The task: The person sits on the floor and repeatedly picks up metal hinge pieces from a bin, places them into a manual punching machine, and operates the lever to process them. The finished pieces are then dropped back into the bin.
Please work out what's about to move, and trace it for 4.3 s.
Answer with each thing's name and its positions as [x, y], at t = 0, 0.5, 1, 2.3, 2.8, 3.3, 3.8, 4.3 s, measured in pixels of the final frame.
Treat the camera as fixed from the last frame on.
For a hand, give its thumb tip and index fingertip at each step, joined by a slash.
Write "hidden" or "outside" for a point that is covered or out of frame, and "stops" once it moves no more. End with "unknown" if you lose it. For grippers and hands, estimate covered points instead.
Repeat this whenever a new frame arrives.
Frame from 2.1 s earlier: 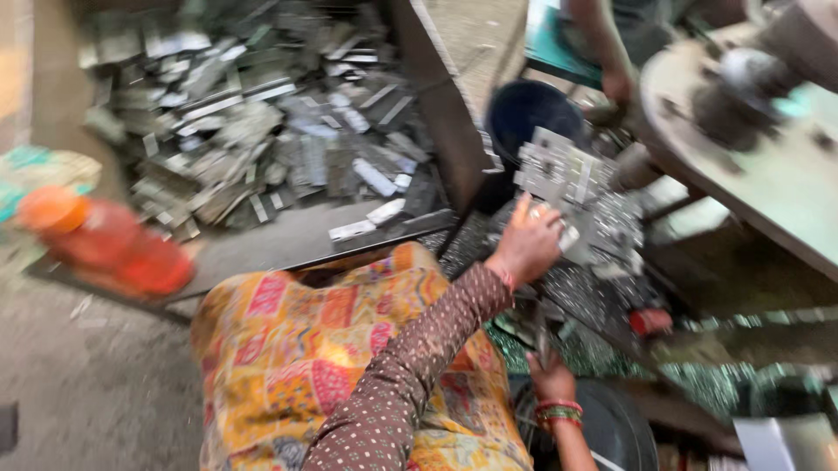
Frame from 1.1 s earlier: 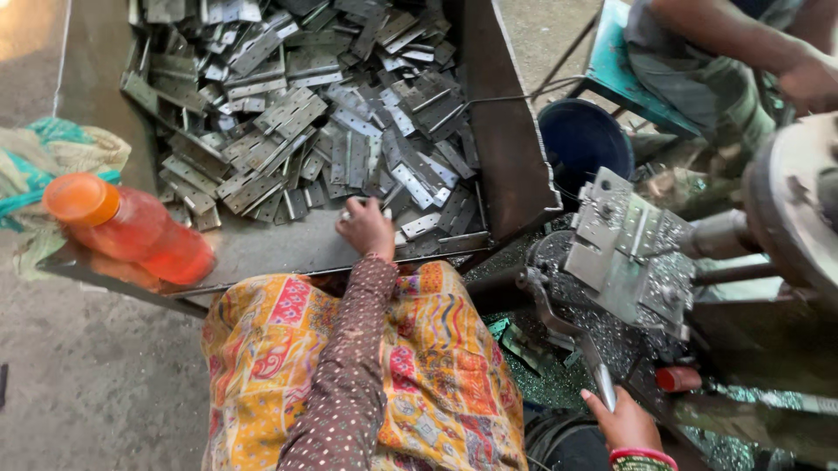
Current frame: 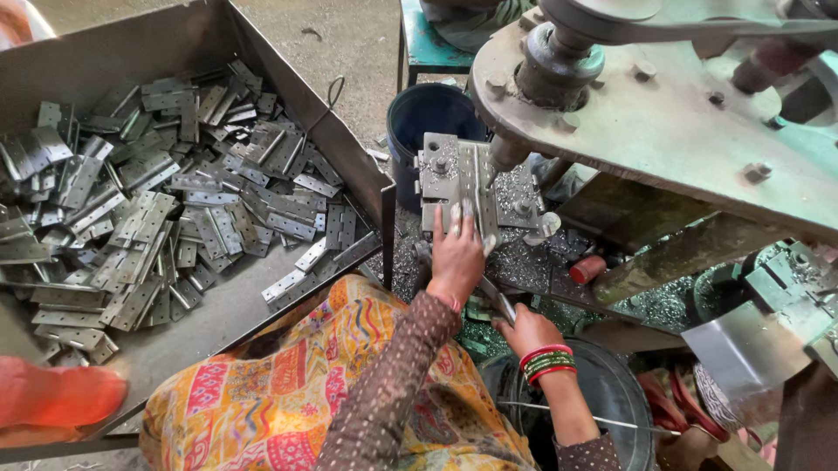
steel machine lever: [492, 293] [486, 315] [490, 308] [487, 317] [499, 293] [492, 290] [498, 293] [487, 312]
steel hinge: [478, 212] [477, 203] [478, 196] [477, 170] [486, 248] [443, 218] [483, 224] [481, 207]
left hand: [481, 242]/[470, 229] [473, 231]/[466, 215] [473, 221]/[471, 215] [474, 207]/[469, 214] [479, 274]/[480, 256] [472, 243]/[477, 221] [494, 255]/[476, 229] [477, 230]/[473, 216]
right hand: [495, 324]/[517, 323] [487, 342]/[503, 342] [491, 337]/[510, 339] [483, 346]/[499, 347] [510, 304]/[530, 288] [510, 304]/[529, 287] [508, 305]/[525, 293] [486, 342]/[505, 335]

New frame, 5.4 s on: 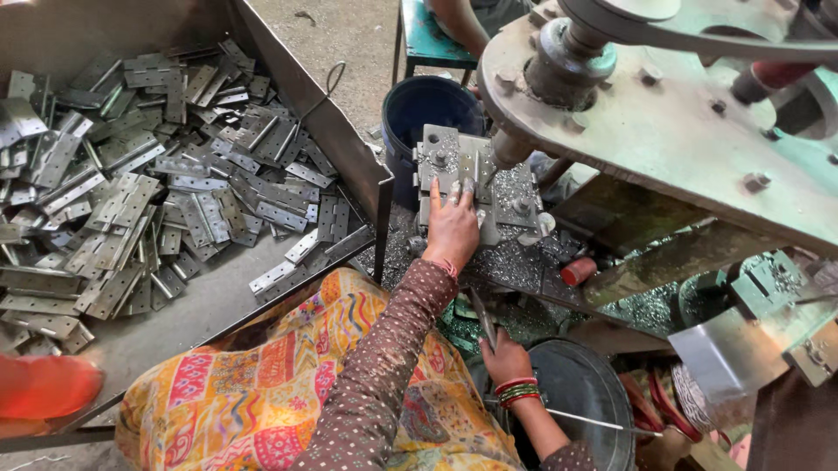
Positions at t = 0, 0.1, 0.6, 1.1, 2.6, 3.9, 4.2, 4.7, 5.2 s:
steel machine lever: [479, 310] [484, 305] [484, 306] [513, 279] [513, 279] [519, 269] [513, 257] [495, 265] [500, 272]
steel hinge: hidden hidden hidden hidden hidden [239, 203] [271, 249] [345, 246] [483, 216]
left hand: [480, 210]/[469, 198] [476, 213]/[469, 210] [477, 202]/[476, 203] [326, 303]/[318, 289] [304, 298]/[294, 287] [261, 228]/[248, 200] [267, 259]/[245, 245] [323, 270]/[332, 258] [485, 242]/[487, 217]
right hand: [481, 338]/[497, 332] [479, 341]/[498, 333] [480, 337]/[496, 335] [451, 400]/[468, 362] [367, 400]/[368, 373] [553, 276]/[563, 281] [543, 261]/[553, 266] [507, 297]/[527, 291] [504, 300]/[524, 296]

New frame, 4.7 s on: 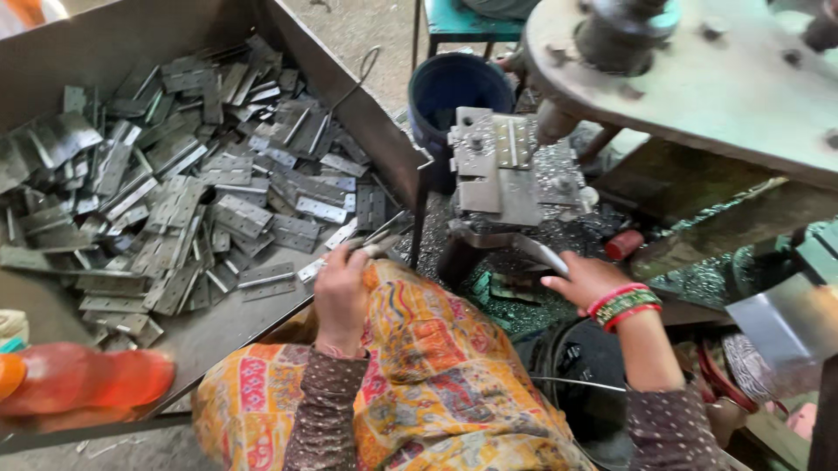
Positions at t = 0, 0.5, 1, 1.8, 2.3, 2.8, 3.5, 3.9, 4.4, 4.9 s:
steel machine lever: [530, 249] [536, 256] [525, 289] [527, 281] [524, 284] [523, 291] [534, 273] stops
steel hinge: [380, 238] [514, 200] [513, 180] [514, 165] [510, 147] [512, 139] [540, 205] [507, 186] [514, 182] [517, 170]
left hand: [360, 263]/[368, 250] [519, 226]/[519, 200] [508, 211]/[506, 197] [512, 199]/[507, 198] [508, 195]/[504, 200] [509, 181]/[506, 182] [539, 220]/[538, 213] [515, 207]/[495, 180] [515, 212]/[508, 199] [515, 202]/[511, 199]
right hand: [545, 280]/[565, 274] [541, 283]/[562, 278] [531, 318]/[548, 317] [526, 311]/[548, 314] [521, 313]/[540, 313] [524, 323]/[541, 323] [537, 291]/[555, 297] [535, 292]/[557, 300] [531, 304]/[551, 307] [532, 311]/[556, 310]

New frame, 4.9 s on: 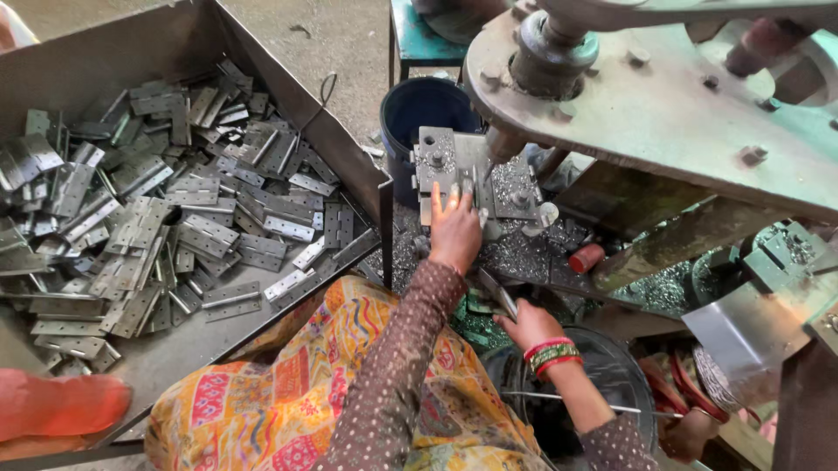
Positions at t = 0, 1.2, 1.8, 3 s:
steel hinge: [475, 188] [467, 164] stops
steel hinge: [232, 301] [232, 301] [232, 301] [229, 320]
left hand: [473, 218]/[469, 216] [470, 205]/[465, 201] [278, 277]/[267, 260] [225, 296]/[207, 281]

